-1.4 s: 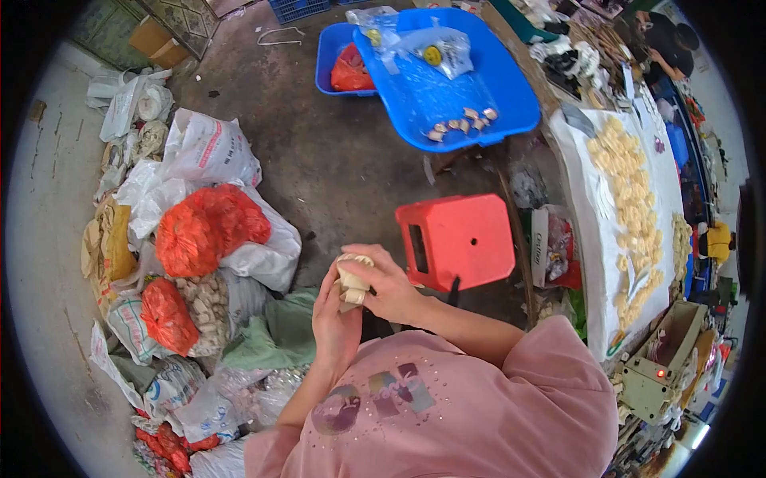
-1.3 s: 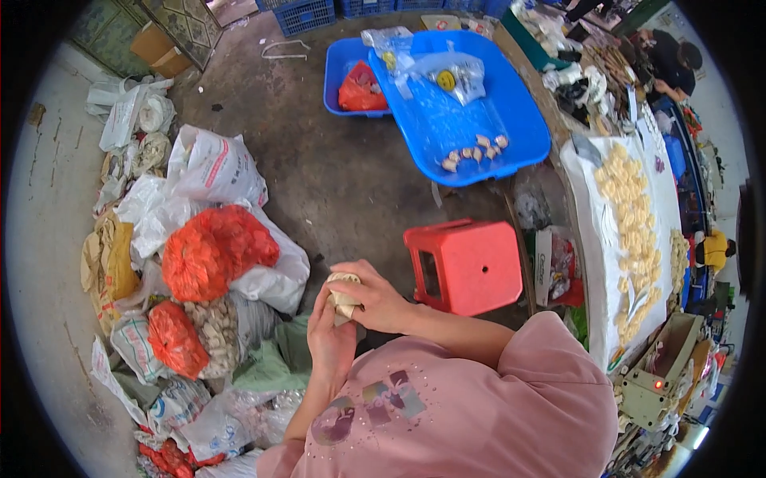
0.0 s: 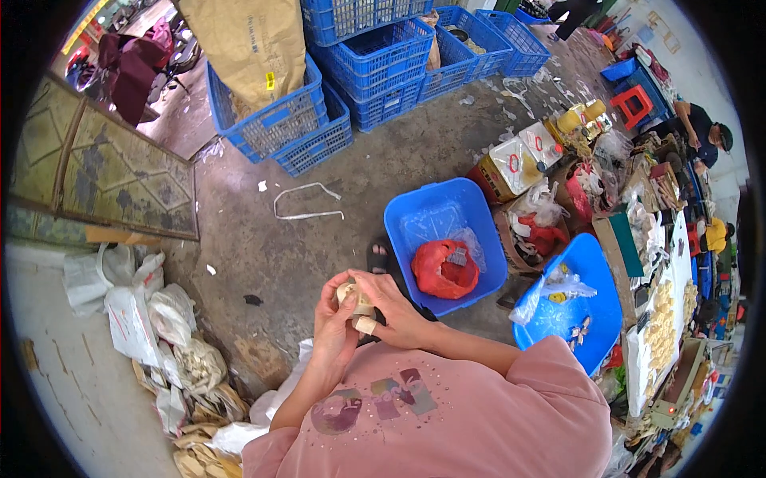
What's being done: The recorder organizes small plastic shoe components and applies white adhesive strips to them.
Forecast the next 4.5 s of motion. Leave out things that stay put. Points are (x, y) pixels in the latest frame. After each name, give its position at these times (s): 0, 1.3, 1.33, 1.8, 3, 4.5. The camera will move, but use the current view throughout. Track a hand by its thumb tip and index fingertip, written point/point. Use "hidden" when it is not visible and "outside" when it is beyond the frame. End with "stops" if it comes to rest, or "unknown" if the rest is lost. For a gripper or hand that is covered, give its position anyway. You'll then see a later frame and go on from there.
handful of cream plastic heel pieces: (353, 299) (515, 32) (521, 31) (557, 20) (625, 45) (691, 141)
left hand: (353, 295)/(349, 276) (518, 28)/(516, 35) (524, 26)/(522, 33) (560, 17)/(560, 23) (628, 43)/(627, 49) (692, 142)/(690, 146)
right hand: (359, 324)/(354, 277) (504, 37)/(514, 23) (511, 36)/(519, 23) (551, 20)/(559, 16) (622, 43)/(625, 45) (690, 138)/(692, 142)

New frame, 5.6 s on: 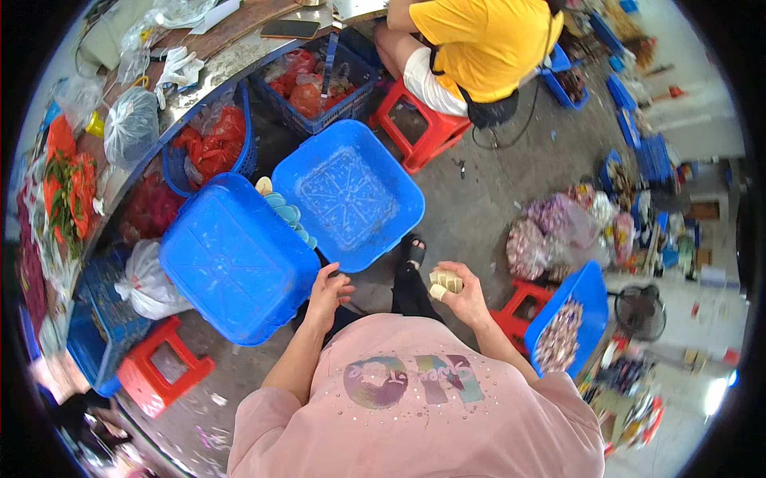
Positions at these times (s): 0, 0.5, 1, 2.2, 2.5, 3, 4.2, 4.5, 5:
handful of cream plastic heel pieces: (446, 282) (473, 189) (427, 161) (322, 122) (306, 117) hidden (312, 86) (313, 85) (321, 83)
left hand: (342, 277)/(338, 266) (368, 287)/(357, 281) (303, 295)/(293, 293) (309, 124)/(303, 112) (307, 126)/(303, 112) (308, 117)/(303, 114) (298, 104)/(288, 95) (305, 113)/(302, 107) (306, 109)/(296, 103)
right hand: (434, 290)/(439, 268) (469, 200)/(462, 181) (426, 171)/(417, 157) (316, 103)/(310, 93) (309, 121)/(297, 113) (323, 130)/(310, 130) (315, 90)/(303, 79) (315, 90)/(302, 81) (325, 89)/(314, 84)

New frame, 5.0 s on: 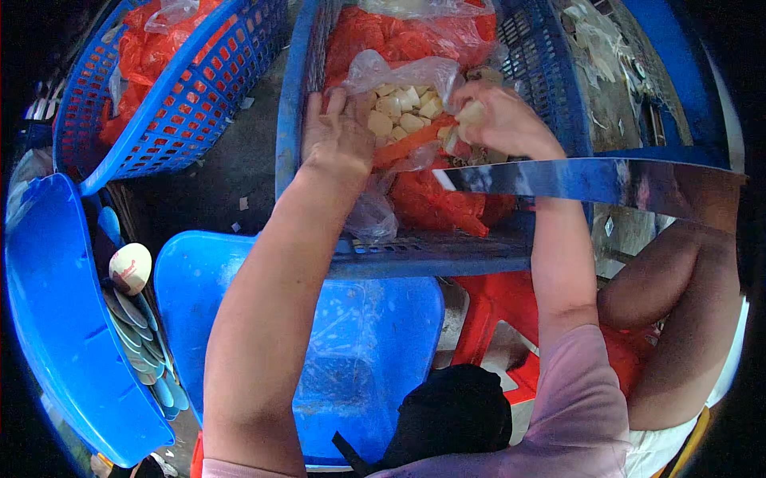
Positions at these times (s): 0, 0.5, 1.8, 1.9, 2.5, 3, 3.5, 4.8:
handful of cream plastic heel pieces: (468, 117) (514, 62) (424, 52) (431, 32) (434, 8) (478, 116) hidden (442, 91)
red and clear plastic bag of heel pieces: (399, 114) (394, 110) (377, 102) (377, 102) (377, 102) (377, 102) (388, 113) (384, 103)
left hand: (370, 141)/(364, 101) (362, 158)/(360, 137) (359, 190)/(367, 154) (358, 191)/(367, 155) (363, 186)/(366, 158) (356, 188)/(362, 162) (355, 181)/(357, 164) (357, 176)/(364, 151)
right hand: (462, 140)/(452, 99) (507, 65)/(508, 49) (419, 60)/(404, 30) (419, 46)/(407, 18) outside (470, 114)/(464, 119) (413, 116)/(411, 94) (452, 77)/(432, 77)

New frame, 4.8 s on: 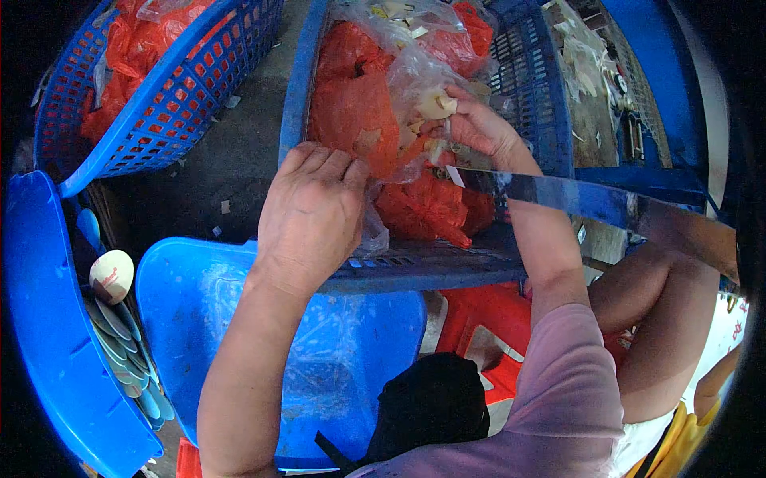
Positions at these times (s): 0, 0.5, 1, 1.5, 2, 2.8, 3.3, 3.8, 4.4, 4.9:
handful of cream plastic heel pieces: (433, 105) (472, 125) (429, 131) (232, 324) (177, 413) (184, 370) (185, 392) (199, 361) (441, 147) (433, 106)
red and clear plastic bag of heel pieces: (381, 117) (385, 134) (385, 134) (385, 134) (385, 134) (385, 134) (385, 134) (385, 134) (385, 134) (405, 119)
left hand: (353, 191)/(361, 167) (351, 190)/(356, 167) (363, 178)/(361, 153) (178, 330)/(215, 266) (165, 417)/(155, 379) (175, 382)/(157, 346) (174, 398)/(156, 342) (186, 371)/(191, 333) (364, 235)/(382, 182) (351, 157)/(352, 137)
right hand: (446, 92)/(425, 90) (474, 118)/(468, 108) (429, 161)/(453, 133) (270, 329)/(253, 329) (186, 410)/(148, 413) (193, 365)/(164, 367) (193, 401)/(162, 394) (202, 361)/(178, 355) (448, 125)/(436, 122) (448, 103)/(448, 79)

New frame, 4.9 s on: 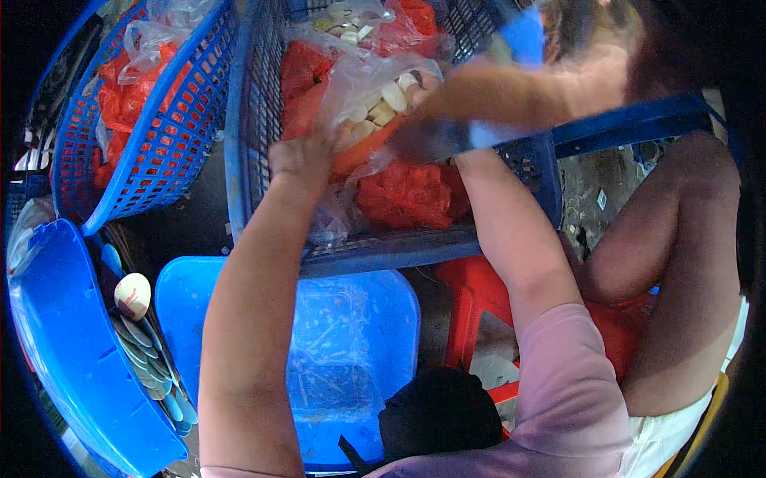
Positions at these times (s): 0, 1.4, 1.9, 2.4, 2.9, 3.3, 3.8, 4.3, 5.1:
handful of cream plastic heel pieces: (397, 94) (367, 121) (365, 120) (364, 120) (377, 121) hidden hidden hidden hidden
red and clear plastic bag of heel pieces: (375, 114) (351, 124) (347, 125) (349, 126) (351, 126) (354, 126) (352, 127) (352, 125) (360, 124)
left hand: (329, 160)/(329, 142) (319, 191)/(321, 178) (317, 193)/(313, 191) (318, 191)/(314, 190) (320, 190)/(315, 186) (322, 201)/(318, 197) (328, 192)/(321, 189) (323, 192)/(320, 195) (324, 194)/(329, 181)
right hand: (409, 87)/(407, 65) (381, 105)/(369, 88) (355, 138)/(355, 128) (372, 116)/(362, 109) (386, 120)/(360, 112) (375, 162)/(378, 152) (391, 131)/(387, 116) (372, 140)/(373, 132) (399, 116)/(402, 102)

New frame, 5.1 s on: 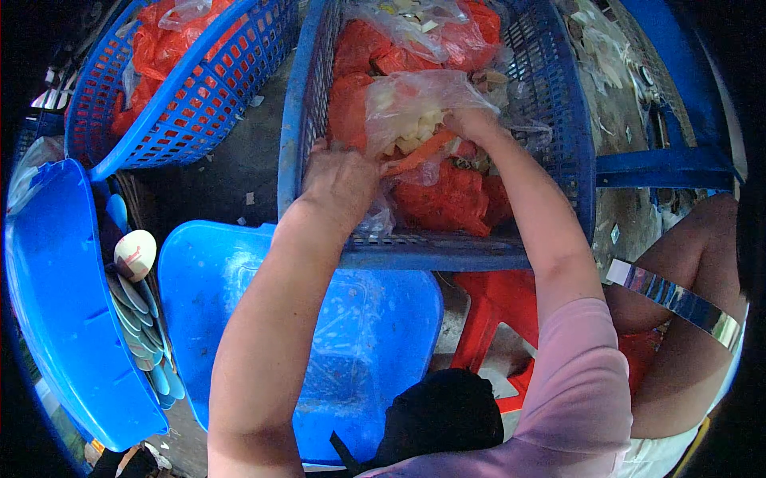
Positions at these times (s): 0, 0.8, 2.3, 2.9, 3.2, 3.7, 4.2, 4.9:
handful of cream plastic heel pieces: hidden hidden (409, 206) (176, 311) (149, 340) (132, 378) (140, 436) (147, 435)
cream plastic heel piece: hidden hidden (362, 178) (152, 358) (145, 370) (147, 414) (149, 454) (147, 433)
left hand: (362, 180)/(368, 168) (367, 178)/(359, 179) (344, 208)/(342, 165) (144, 384)/(153, 330) (138, 389)/(145, 347) (115, 412)/(136, 379) (107, 434)/(144, 438) (108, 415)/(137, 415)
right hand: (441, 116)/(445, 104) (423, 128)/(417, 121) (387, 119)/(333, 147) (141, 213)/(137, 289) (103, 270)/(115, 314) (92, 321)/(84, 348) (90, 382)/(86, 406) (98, 396)/(99, 390)

